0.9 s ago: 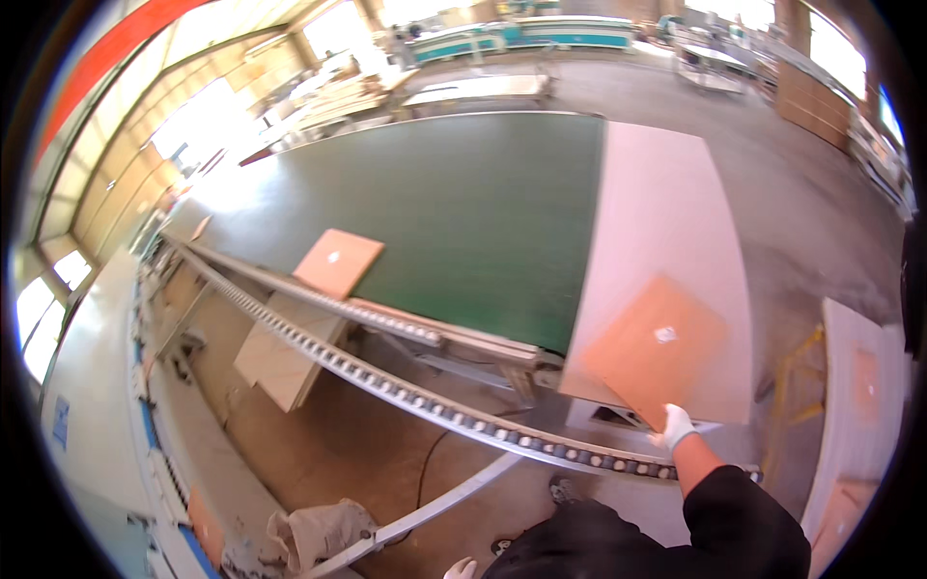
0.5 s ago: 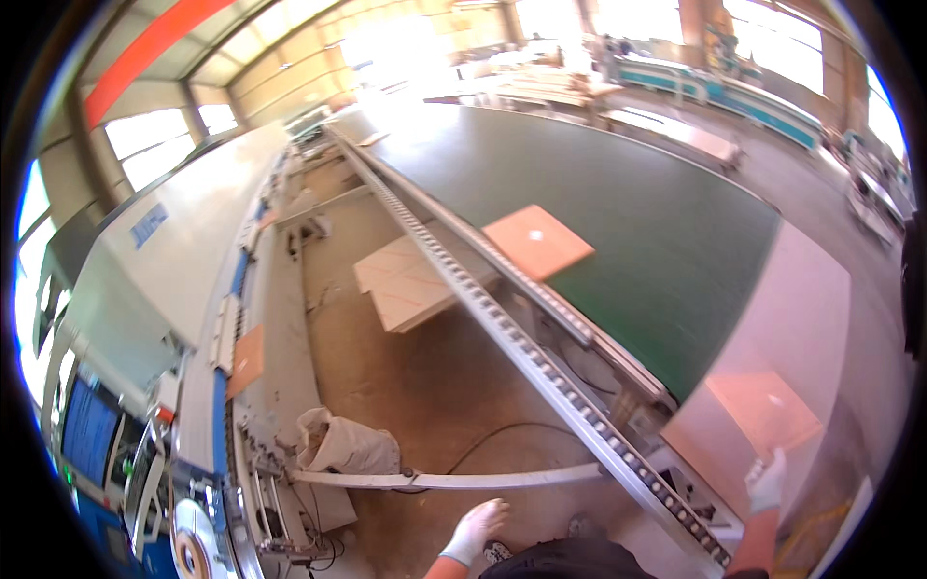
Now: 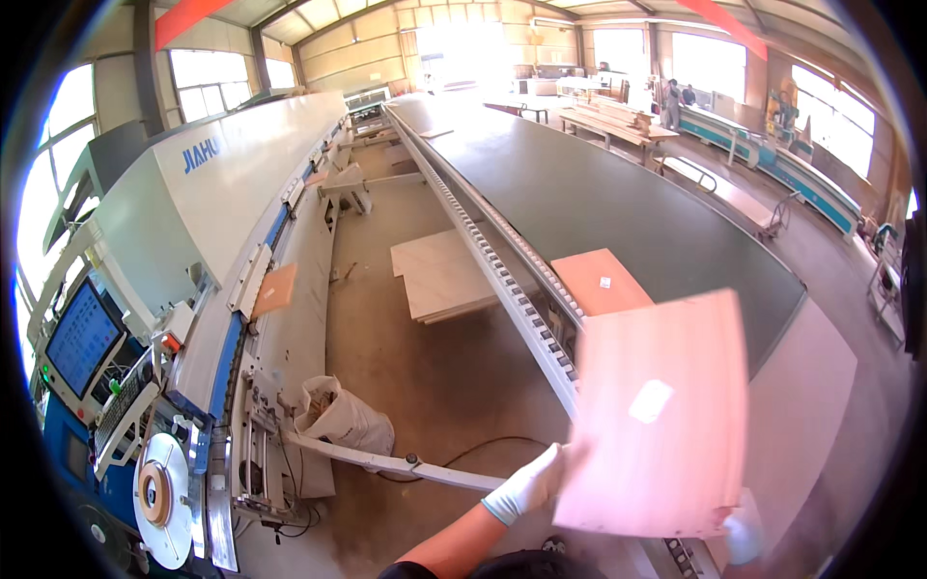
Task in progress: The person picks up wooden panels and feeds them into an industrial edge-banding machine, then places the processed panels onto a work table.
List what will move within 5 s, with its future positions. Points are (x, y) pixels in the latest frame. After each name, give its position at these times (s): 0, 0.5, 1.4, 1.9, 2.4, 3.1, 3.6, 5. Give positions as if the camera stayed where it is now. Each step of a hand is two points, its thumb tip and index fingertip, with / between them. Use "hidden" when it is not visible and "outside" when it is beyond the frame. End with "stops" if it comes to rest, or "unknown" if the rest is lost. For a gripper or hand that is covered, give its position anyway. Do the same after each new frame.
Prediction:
square wooden panel with white label: (655, 413) (503, 468) (533, 463) (384, 476) (278, 537) outside outside outside
rectangular wooden panel with white label: (603, 287) (603, 287) (603, 287) (703, 420) (724, 389) (474, 393) (329, 507) (289, 525)
left hand: (557, 441)/(581, 443) (435, 494)/(438, 465) (476, 510)/(478, 484) (358, 531)/(360, 516) (299, 573)/(293, 560) outside outside outside
right hand: (722, 501)/(724, 494) (593, 515)/(590, 503) (660, 467)/(653, 465) (715, 471)/(701, 469) (751, 429)/(743, 421) (558, 416)/(543, 412) (415, 493)/(404, 480) (342, 470)/(350, 468)

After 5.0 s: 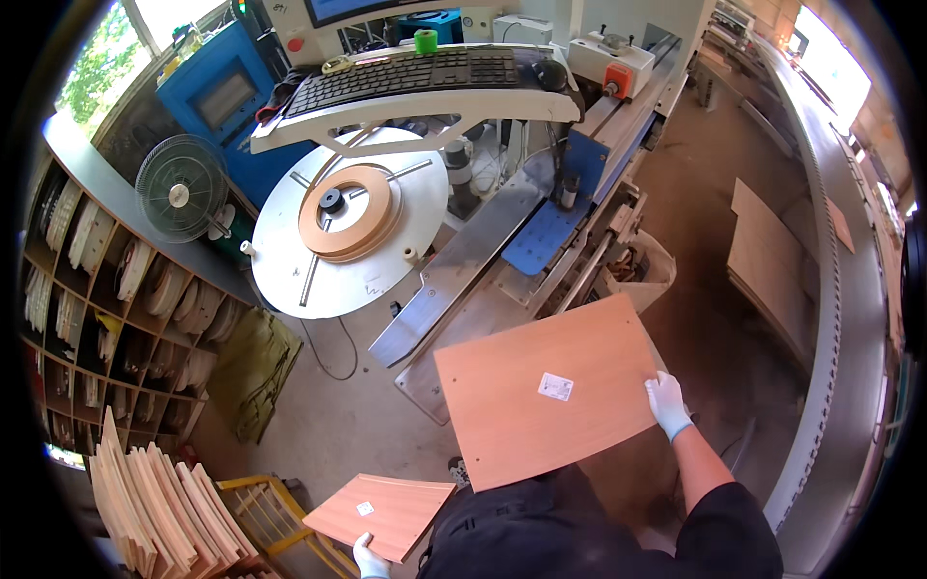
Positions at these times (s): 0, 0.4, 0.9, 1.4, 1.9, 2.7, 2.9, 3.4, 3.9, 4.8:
square wooden panel with white label: (380, 514) (403, 530) (413, 523) (414, 499) (355, 505) (410, 395) (495, 405) (503, 393) (485, 362) (492, 340)
rectangular wooden panel with white label: (550, 391) (515, 377) (494, 353) (530, 303) (574, 267) (625, 207) stops
left hand: (368, 532)/(370, 522) (397, 553)/(401, 546) (407, 542)/(409, 529) (407, 522)/(405, 510) (352, 551)/(349, 534) (355, 450)/(366, 429) (413, 425)/(422, 416) (380, 420)/(395, 420) (362, 355)/(361, 339) (408, 311)/(401, 280)
right hand: (645, 375)/(646, 375) (608, 337)/(607, 336) (608, 322)/(582, 323) (588, 330)/(564, 332) (633, 274)/(615, 270) (500, 426)/(496, 430) (552, 459)/(547, 457) (533, 451)/(526, 446) (495, 423)/(495, 418) (507, 403)/(499, 406)

